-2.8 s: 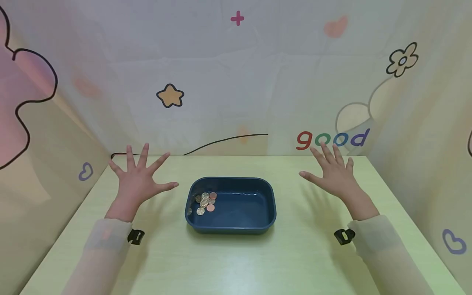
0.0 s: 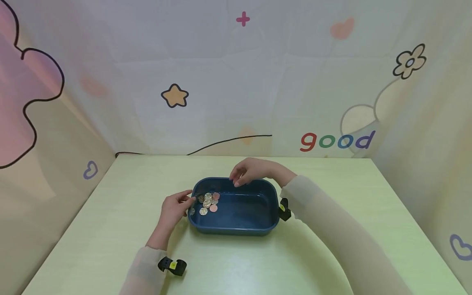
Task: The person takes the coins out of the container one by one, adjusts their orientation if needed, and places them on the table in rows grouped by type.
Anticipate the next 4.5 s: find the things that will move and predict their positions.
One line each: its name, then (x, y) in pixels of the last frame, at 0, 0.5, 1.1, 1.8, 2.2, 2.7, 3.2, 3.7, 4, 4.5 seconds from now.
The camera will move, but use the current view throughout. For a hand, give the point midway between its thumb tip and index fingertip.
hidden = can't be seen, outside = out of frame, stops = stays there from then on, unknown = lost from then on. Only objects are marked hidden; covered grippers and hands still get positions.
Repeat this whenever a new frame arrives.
copper coin: (214, 208) (214, 208) (213, 207) (214, 209) (214, 209) (214, 202) (222, 189) (246, 185) (268, 182) (279, 187)
right hand: (236, 180) (222, 192) (216, 203) (217, 204) (217, 202) (218, 195) (226, 184) (250, 180) (269, 179) (279, 184)

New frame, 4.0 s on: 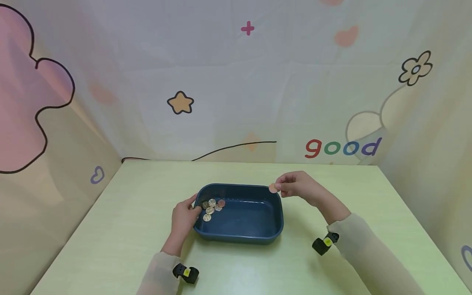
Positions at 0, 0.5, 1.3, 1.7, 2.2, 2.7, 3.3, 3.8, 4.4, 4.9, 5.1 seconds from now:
copper coin: (273, 188) (284, 193) (291, 203) (294, 208) stops
right hand: (274, 185) (284, 190) (291, 200) (295, 203) (294, 206) (294, 206) (294, 206) (291, 183) (258, 183) (230, 192) (224, 195)

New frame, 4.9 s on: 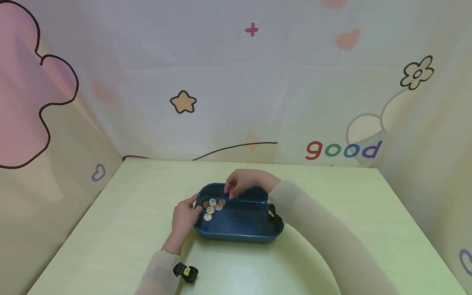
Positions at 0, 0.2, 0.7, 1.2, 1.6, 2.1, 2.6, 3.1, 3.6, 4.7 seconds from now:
gold coin: (210, 210) (210, 210) (210, 210) (209, 210) (210, 211) (210, 209) (217, 200) (240, 199) (264, 203) (299, 227)
right hand: (232, 192) (225, 194) (217, 202) (215, 205) (216, 206) (216, 203) (222, 194) (245, 194) (265, 198) (298, 220)

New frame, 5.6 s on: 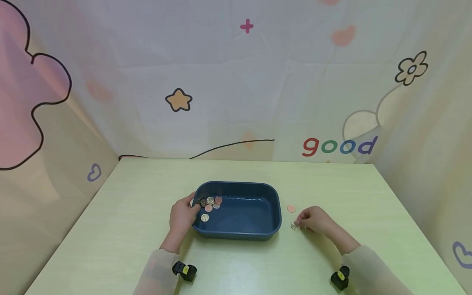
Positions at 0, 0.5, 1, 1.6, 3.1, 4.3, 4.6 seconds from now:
right hand: (296, 220) (294, 219) (294, 219) (294, 212) (233, 184) (224, 202) (224, 203)

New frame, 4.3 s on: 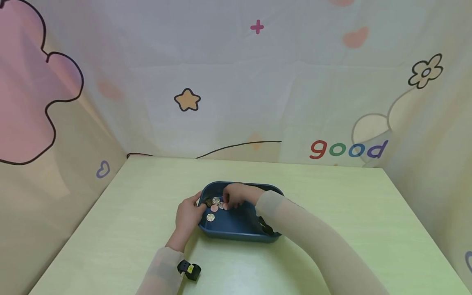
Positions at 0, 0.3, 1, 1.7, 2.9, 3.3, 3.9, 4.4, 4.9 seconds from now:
copper coin: (226, 206) (225, 208) (225, 208) (227, 194) (305, 205) (317, 211) (315, 212) stops
right hand: (230, 202) (230, 204) (230, 201) (231, 189) (304, 200) (315, 205) stops

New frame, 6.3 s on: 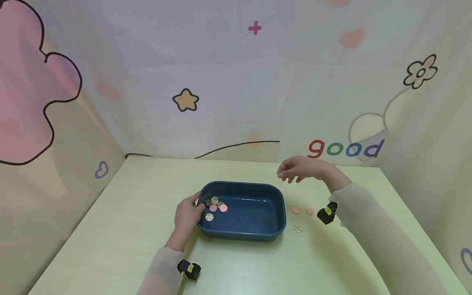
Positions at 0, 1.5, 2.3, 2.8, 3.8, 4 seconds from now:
gold coin: (209, 217) (209, 217) (209, 215) (214, 212) (258, 207) (268, 208)
right hand: (278, 175) (216, 209) (215, 211) (217, 206) (259, 200) (270, 202)

